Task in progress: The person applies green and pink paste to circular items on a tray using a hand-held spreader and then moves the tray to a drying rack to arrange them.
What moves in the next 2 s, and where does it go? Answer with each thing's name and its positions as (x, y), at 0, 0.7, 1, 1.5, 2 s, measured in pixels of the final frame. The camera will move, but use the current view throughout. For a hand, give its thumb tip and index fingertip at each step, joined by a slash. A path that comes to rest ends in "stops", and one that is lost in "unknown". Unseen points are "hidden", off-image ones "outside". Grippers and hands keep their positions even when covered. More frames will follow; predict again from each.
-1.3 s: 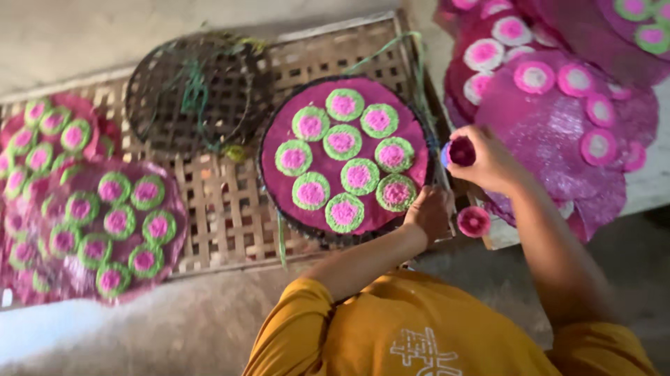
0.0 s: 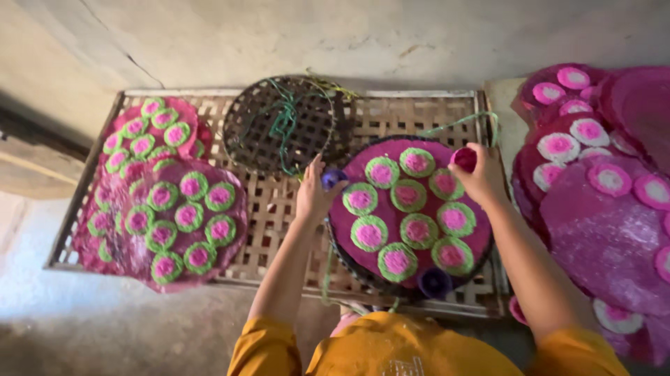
dark woven round tray with green string: (280, 124) (267, 104) (369, 125) (400, 208) (421, 213)
small magenta cup: (464, 160) (435, 146) (445, 147) (460, 149) (460, 149)
left hand: (340, 184)/(316, 156) (247, 141)/(236, 134) (274, 158)/(279, 145) (326, 209)/(319, 191) (359, 202)/(330, 183)
right hand: (451, 169)/(471, 146) (425, 142)/(440, 125) (475, 162)/(475, 144) (482, 228)/(492, 213) (575, 246)/(597, 226)

